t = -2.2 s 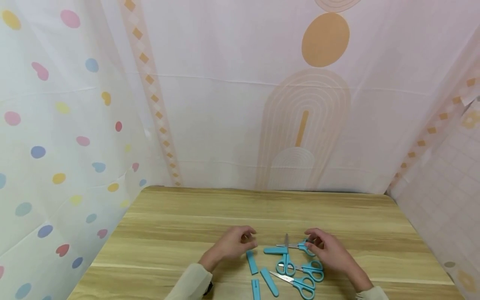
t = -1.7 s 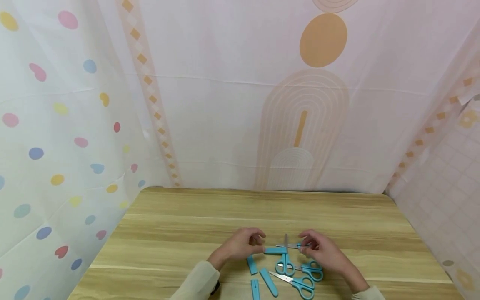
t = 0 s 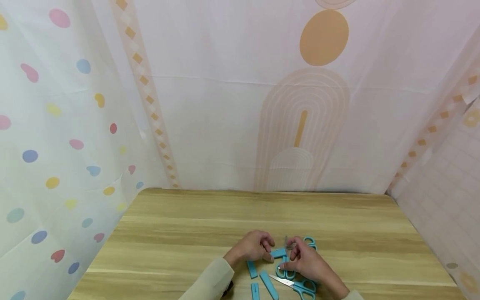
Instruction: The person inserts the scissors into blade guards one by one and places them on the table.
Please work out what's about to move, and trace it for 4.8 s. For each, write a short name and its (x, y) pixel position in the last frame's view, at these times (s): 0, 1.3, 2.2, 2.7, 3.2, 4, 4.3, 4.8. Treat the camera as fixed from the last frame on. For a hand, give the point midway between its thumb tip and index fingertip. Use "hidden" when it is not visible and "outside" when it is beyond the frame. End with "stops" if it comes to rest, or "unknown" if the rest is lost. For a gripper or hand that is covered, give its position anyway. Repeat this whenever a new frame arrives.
teal-handled scissors: (286, 259) (286, 259) (285, 257) (286, 257) (289, 253) (293, 245) (295, 242) (296, 239)
teal blade guard: (277, 253) (274, 255) (273, 254) (273, 255) (269, 250) (265, 242) (264, 241) (260, 237)
left hand: (262, 252) (259, 253) (258, 253) (257, 253) (256, 250) (252, 243) (252, 240) (252, 234)
right hand: (271, 254) (271, 252) (273, 252) (273, 253) (276, 249) (279, 243) (280, 241) (281, 238)

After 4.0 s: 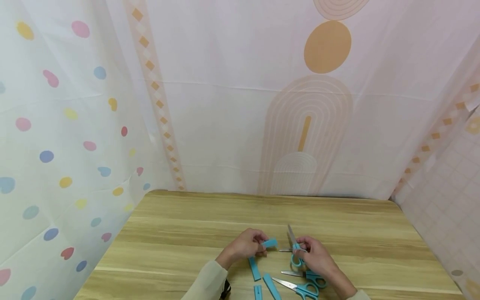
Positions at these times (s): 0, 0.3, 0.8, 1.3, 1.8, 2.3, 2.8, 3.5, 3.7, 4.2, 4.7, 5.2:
teal-handled scissors: (296, 247) (298, 244) (299, 242) (300, 239) (299, 238) (300, 236) (299, 234) (298, 232) (299, 232) (298, 232) (297, 234) (295, 237)
teal blade guard: (269, 244) (267, 243) (264, 239) (260, 238) (257, 235) (256, 238) (254, 236) (253, 230) (253, 230) (253, 229) (255, 230) (257, 231)
left hand: (256, 245) (256, 242) (255, 236) (255, 235) (249, 233) (246, 233) (244, 233) (244, 229) (245, 228) (245, 226) (248, 227) (249, 228)
right hand: (282, 245) (283, 244) (284, 241) (284, 237) (283, 236) (284, 234) (284, 233) (284, 231) (284, 230) (283, 231) (283, 234) (281, 235)

